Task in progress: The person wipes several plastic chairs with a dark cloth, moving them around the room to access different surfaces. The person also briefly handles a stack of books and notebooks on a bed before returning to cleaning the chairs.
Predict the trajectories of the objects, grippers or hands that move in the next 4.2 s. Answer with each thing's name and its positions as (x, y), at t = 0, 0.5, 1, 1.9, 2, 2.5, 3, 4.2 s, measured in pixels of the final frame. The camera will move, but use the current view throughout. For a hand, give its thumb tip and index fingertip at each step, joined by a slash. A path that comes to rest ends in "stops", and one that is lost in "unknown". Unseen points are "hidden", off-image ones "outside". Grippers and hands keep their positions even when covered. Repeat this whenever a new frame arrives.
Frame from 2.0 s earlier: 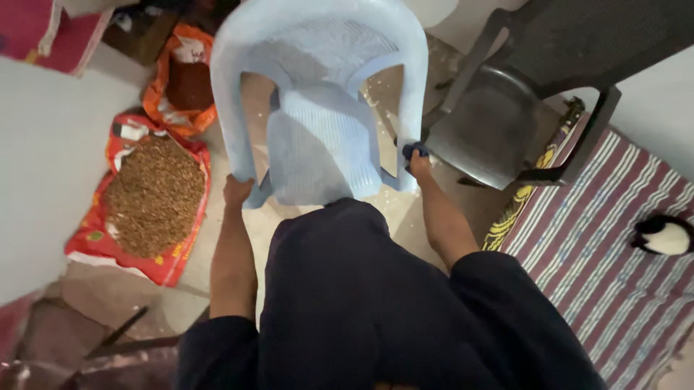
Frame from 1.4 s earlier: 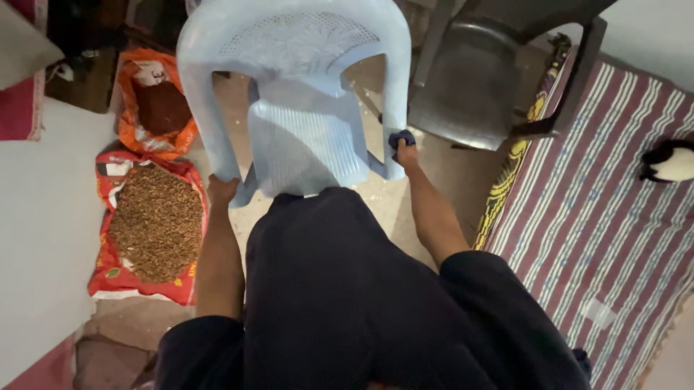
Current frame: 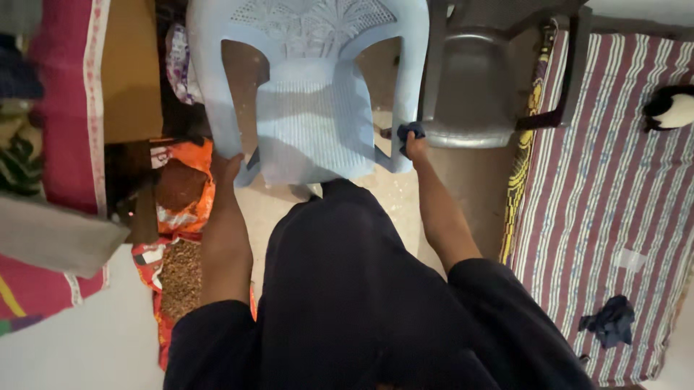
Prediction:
light blue plastic armchair: (311, 87) (314, 62) (304, 55) (319, 59) (320, 58) (320, 56) (337, 39) (337, 39)
dark blue wiping cloth: (410, 133) (413, 97) (395, 76) (410, 90) (407, 87) (345, 142) (299, 79) (341, 178)
left hand: (247, 149)/(214, 141) (250, 106)/(222, 102) (245, 92)/(218, 85) (259, 104)/(245, 98) (263, 106)/(247, 100) (269, 120)/(251, 113) (302, 78)/(300, 80) (328, 165)/(323, 170)
right hand: (409, 126)/(413, 130) (412, 90)/(416, 96) (393, 79)/(408, 76) (407, 99)/(419, 85) (406, 99)/(418, 81) (348, 144)/(354, 141) (304, 82)/(307, 82) (358, 169)/(359, 170)

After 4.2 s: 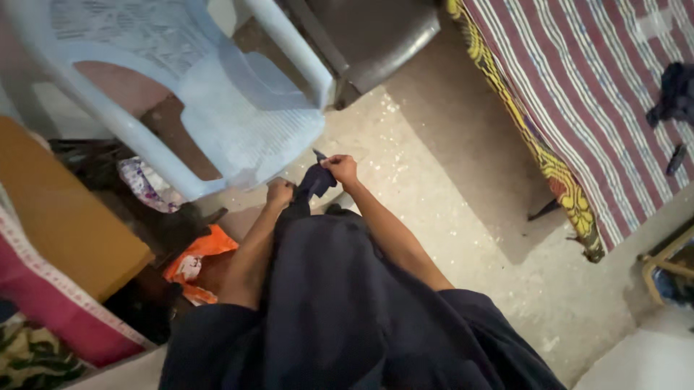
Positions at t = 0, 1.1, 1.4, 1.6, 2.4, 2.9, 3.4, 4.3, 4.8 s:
dark blue wiping cloth: (316, 179) (410, 166) (427, 172) (435, 165) (437, 195) (470, 277) (500, 298) (530, 298) (552, 329)
left hand: (298, 177)/(298, 184) (419, 177)/(412, 166) (428, 181)/(422, 175) (433, 168)/(435, 166) (446, 196)/(442, 198) (482, 281)/(472, 280) (508, 292)/(494, 291) (541, 298)/(536, 295) (561, 332)/(559, 327)
right hand: (320, 161)/(323, 161) (426, 169)/(426, 169) (436, 166)/(439, 166) (439, 167)/(442, 164) (446, 196)/(451, 194) (481, 277)/(481, 279) (516, 311)/(513, 311) (531, 298)/(533, 297) (569, 330)/(565, 332)

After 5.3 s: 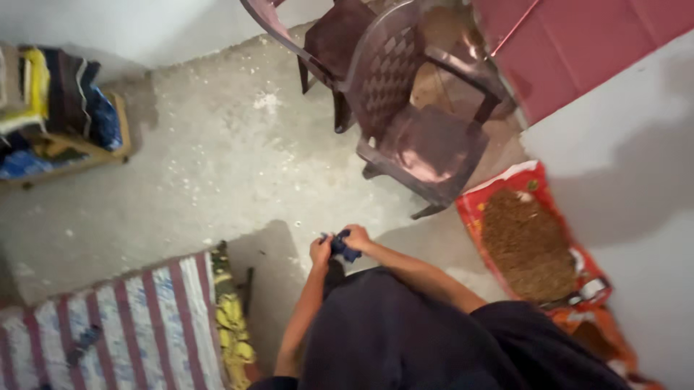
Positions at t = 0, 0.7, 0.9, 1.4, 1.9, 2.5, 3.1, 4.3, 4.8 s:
dark blue wiping cloth: (342, 246) (297, 120) (295, 37) (283, 38) (256, 6) outside outside (277, 71) (278, 113)
maroon plastic armchair: (325, 46) (325, 46) (325, 46) (334, 62) (338, 66) (338, 67) (332, 75) (320, 96) (314, 104)
left hand: (332, 230)/(325, 236) (271, 200)/(276, 201) (258, 187)/(264, 190) (261, 141)/(265, 144) (238, 97)/(244, 101) (212, 55)/(218, 60) outside (234, 22)/(225, 19) (217, 43)/(203, 43)
right hand: (338, 237)/(338, 229) (299, 118)/(304, 109) (296, 50)/(297, 36) (275, 48)/(287, 32) (246, 17)/outside outside outside (290, 59)/(295, 67) (286, 96)/(290, 115)

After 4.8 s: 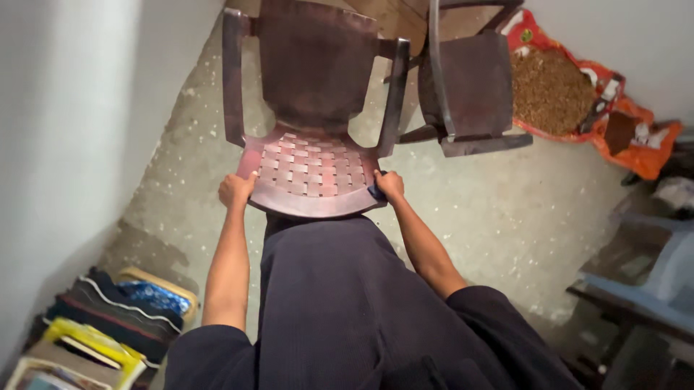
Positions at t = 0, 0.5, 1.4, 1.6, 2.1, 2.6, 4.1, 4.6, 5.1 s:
dark blue wiping cloth: (377, 188) (384, 194) (341, 219) (336, 213) (346, 191) (284, 144) (316, 180) (316, 181) (311, 184)
maroon plastic armchair: (312, 119) (306, 137) (255, 269) (253, 271) (256, 255) (271, 259) (244, 267) (229, 266) (218, 264)
left hand: (257, 173)/(238, 182) (262, 200)/(252, 214) (277, 334)/(287, 337) (287, 329)/(297, 331) (290, 313)/(298, 319) (309, 267)/(318, 282) (256, 327)/(261, 328) (216, 325)/(197, 335) (211, 320)/(204, 339)
right hand: (373, 169)/(385, 179) (374, 176)/(390, 184) (320, 219)/(336, 207) (314, 215)/(331, 199) (329, 192)/(332, 189) (273, 153)/(274, 145) (304, 193)/(314, 178) (304, 195)/(320, 185) (299, 197)/(315, 188)

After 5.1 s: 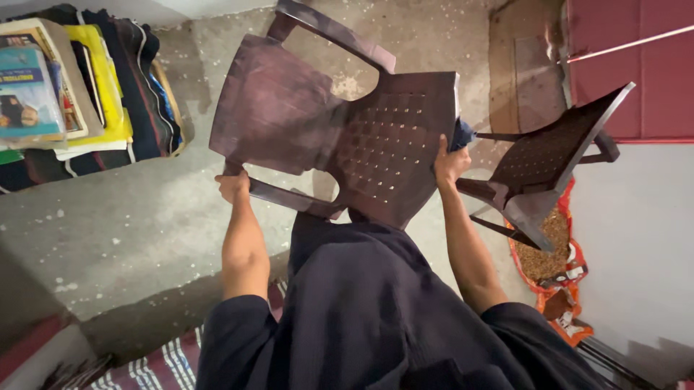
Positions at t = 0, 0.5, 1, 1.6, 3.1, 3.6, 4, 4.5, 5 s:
dark blue wiping cloth: (461, 134) (442, 69) outside outside (351, 179) (357, 158) (348, 167) (358, 163) (363, 165)
maroon plastic armchair: (325, 125) (316, 129) (306, 115) (307, 102) (297, 117) (305, 109) (295, 100) (293, 94) (293, 91)
left hand: (245, 166)/(219, 177) (268, 206)/(252, 224) (318, 212)/(307, 213) (329, 193)/(315, 215) (274, 243)/(276, 246) (280, 201)/(279, 203) (264, 187)/(263, 189) (188, 110)/(183, 110) (203, 108)/(184, 96)
right hand: (442, 136)/(455, 141) (423, 82)/(442, 82) (370, 16)/(394, 18) outside (363, 164)/(365, 156) (363, 150)/(359, 148) (358, 157)/(365, 157) (366, 173)/(366, 178) (371, 170)/(359, 172)

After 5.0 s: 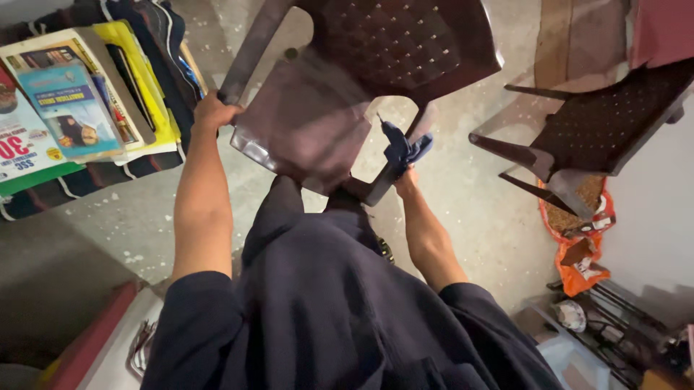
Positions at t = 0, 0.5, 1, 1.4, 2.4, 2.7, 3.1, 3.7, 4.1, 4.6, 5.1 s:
dark blue wiping cloth: (403, 148) (410, 98) (426, 69) (418, 58) (383, 9) outside (390, 34) (392, 22) (391, 38) (336, 135) (355, 144)
maroon plastic armchair: (331, 78) (309, 66) (313, 56) (307, 54) (280, 25) (281, 20) (282, 17) (281, 12) (283, 11) (294, 25) (294, 25)
left hand: (244, 109)/(222, 96) (243, 143)/(212, 145) (277, 171)/(254, 177) (270, 163)/(250, 169) (243, 121)/(211, 126) (248, 122)/(220, 126) (241, 111)/(213, 117) (248, 110)/(224, 120) (241, 112)/(230, 116) (336, 123)/(327, 123) (352, 135)/(337, 137)
right hand: (412, 154)/(399, 155) (419, 108)/(411, 114) (438, 71)/(434, 73) (429, 65)/(426, 64) (393, 15)/(398, 8) (393, 9)/outside (403, 36)/(406, 30) (405, 28)/(407, 22) (402, 46)/(399, 39) (341, 140)/(341, 126) (410, 143)/(410, 146)

